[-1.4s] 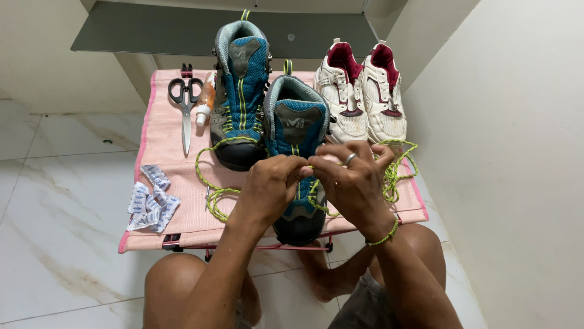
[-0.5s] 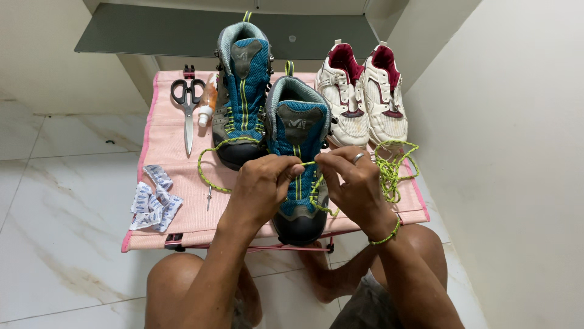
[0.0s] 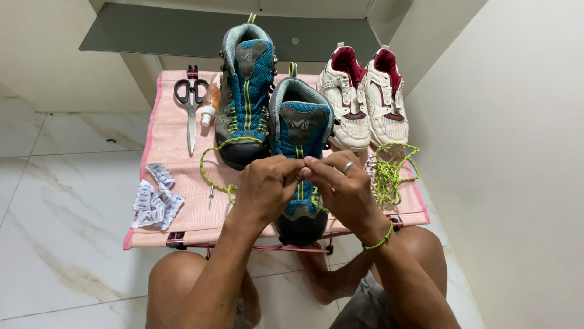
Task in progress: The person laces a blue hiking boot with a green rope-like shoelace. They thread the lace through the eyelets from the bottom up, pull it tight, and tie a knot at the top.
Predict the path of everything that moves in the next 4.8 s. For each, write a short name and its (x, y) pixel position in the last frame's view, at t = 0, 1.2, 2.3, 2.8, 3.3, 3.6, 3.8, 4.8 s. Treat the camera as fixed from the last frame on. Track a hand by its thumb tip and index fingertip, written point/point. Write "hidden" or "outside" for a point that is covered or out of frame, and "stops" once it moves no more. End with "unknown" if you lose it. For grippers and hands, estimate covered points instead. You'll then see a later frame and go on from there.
green rope-like shoelace: (306, 168) (318, 148) (307, 154) (305, 156) (307, 160) (306, 162) (308, 151) (307, 161)
left hand: (307, 168)/(311, 166) (297, 159)/(295, 156) (292, 157)/(297, 150) (294, 158)/(298, 151) (303, 156)/(308, 154) (303, 157)/(307, 154) (286, 152)/(284, 144) (307, 159)/(307, 161)
right hand: (305, 172)/(304, 165) (347, 137)/(344, 130) (319, 151)/(317, 147) (313, 156)/(311, 152) (300, 161)/(302, 142) (299, 164)/(297, 146) (335, 142)/(330, 140) (304, 161)/(300, 156)

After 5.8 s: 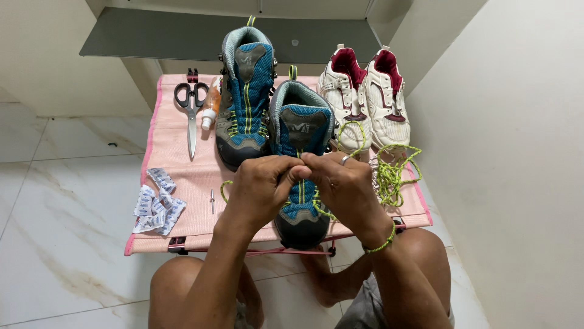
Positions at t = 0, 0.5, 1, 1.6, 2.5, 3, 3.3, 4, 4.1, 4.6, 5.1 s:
green rope-like shoelace: (312, 174) (307, 165) (305, 165) (308, 152) (309, 161) (312, 172) (318, 180) (320, 187) (319, 188) (298, 209) (294, 218)
left hand: (309, 166)/(310, 166) (300, 160)/(303, 158) (296, 163)/(300, 161) (287, 159)/(285, 161) (291, 163)/(294, 159) (302, 167)/(292, 156) (294, 155)/(297, 150) (292, 168)/(292, 163) (291, 171)/(291, 166) (278, 213)/(279, 213) (283, 208)/(284, 208)
right hand: (301, 170)/(298, 158) (306, 162)/(300, 156) (318, 158)/(312, 156) (326, 146)/(322, 143) (314, 158)/(309, 155) (299, 168)/(299, 166) (297, 168)/(296, 158) (290, 184)/(290, 180) (293, 182)/(289, 178) (293, 198)/(291, 195) (295, 205)/(294, 201)

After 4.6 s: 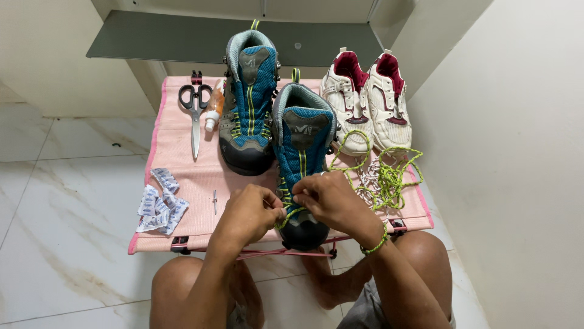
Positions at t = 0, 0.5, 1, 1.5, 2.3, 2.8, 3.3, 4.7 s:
green rope-like shoelace: (299, 210) (296, 219) (295, 222) (302, 228) (303, 226) (325, 194) stops
left hand: (280, 214)/(281, 214) (285, 209)/(286, 209) (290, 210)/(287, 211) (289, 207)/(287, 208) (291, 212)/(289, 202) (282, 201)/(290, 199) (285, 185)/(275, 174) (266, 200)/(289, 191)
right hand: (295, 199)/(293, 196) (297, 206)/(296, 202) (296, 205)/(290, 198) (295, 203)/(293, 200) (296, 202)/(295, 201) (289, 218)/(301, 216) (297, 214)/(300, 213) (298, 214)/(303, 217)

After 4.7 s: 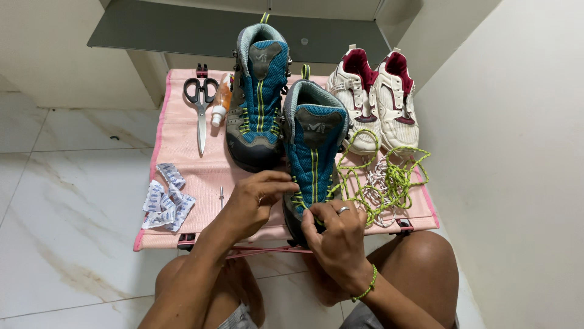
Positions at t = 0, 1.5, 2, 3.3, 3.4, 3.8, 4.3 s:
green rope-like shoelace: (333, 196) (330, 199) (325, 210) (324, 209) (325, 208) (332, 196) (320, 221)
left hand: (274, 198)/(298, 188) (280, 191)/(298, 190) (292, 186)/(298, 191) (290, 187)/(291, 191) (290, 185)/(290, 191) (293, 178)/(294, 177) (303, 188)/(293, 201)
right hand: (307, 212)/(311, 215) (302, 206)/(304, 209) (309, 211)/(307, 208) (298, 213)/(302, 204) (296, 212)/(301, 203) (302, 206)/(303, 200) (324, 187)/(325, 187)

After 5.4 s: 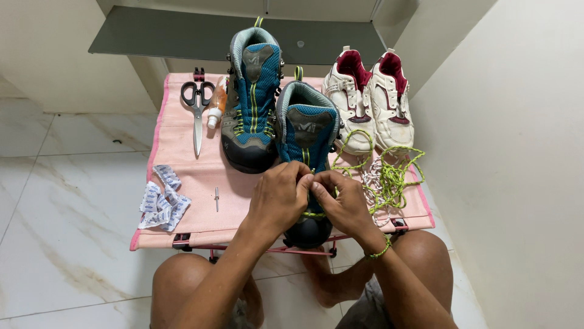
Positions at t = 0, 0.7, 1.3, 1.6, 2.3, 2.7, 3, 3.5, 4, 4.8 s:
left hand: (311, 175)/(307, 178) (309, 171)/(310, 172) (306, 173)/(310, 166) (310, 176)/(309, 170) (312, 177)/(310, 175) (310, 173)/(308, 176) (313, 172)/(314, 166) (315, 184)/(313, 166) (314, 181)/(311, 183) (310, 172)/(309, 179)
right hand: (315, 181)/(310, 183) (305, 183)/(304, 179) (307, 173)/(305, 170) (308, 172)/(309, 169) (313, 177)/(312, 166) (309, 182)/(309, 175) (304, 189)/(302, 185) (302, 184)/(303, 186) (302, 167)/(303, 174) (313, 179)/(313, 169)

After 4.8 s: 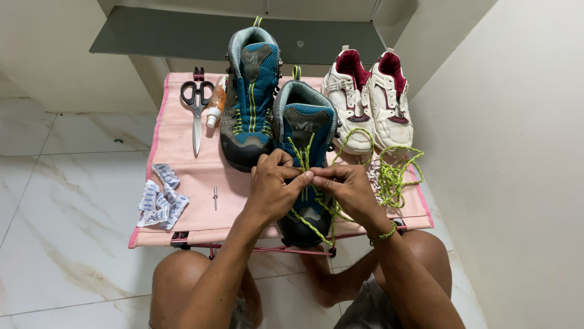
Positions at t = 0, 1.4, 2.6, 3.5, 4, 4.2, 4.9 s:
green rope-like shoelace: (321, 210) (313, 206) (311, 189) (310, 190) (309, 182) (306, 173) (309, 159)
left hand: (308, 171)/(307, 177) (304, 182)/(305, 169) (315, 159)/(314, 164) (307, 178)/(303, 167) (307, 172)/(306, 183) (304, 171)/(308, 172) (313, 157)/(310, 157)
right hand: (311, 178)/(311, 168) (301, 178)/(306, 186) (307, 181)/(302, 182) (298, 168)/(301, 182) (298, 165)/(295, 174) (302, 173)/(303, 167) (305, 168)/(307, 188)

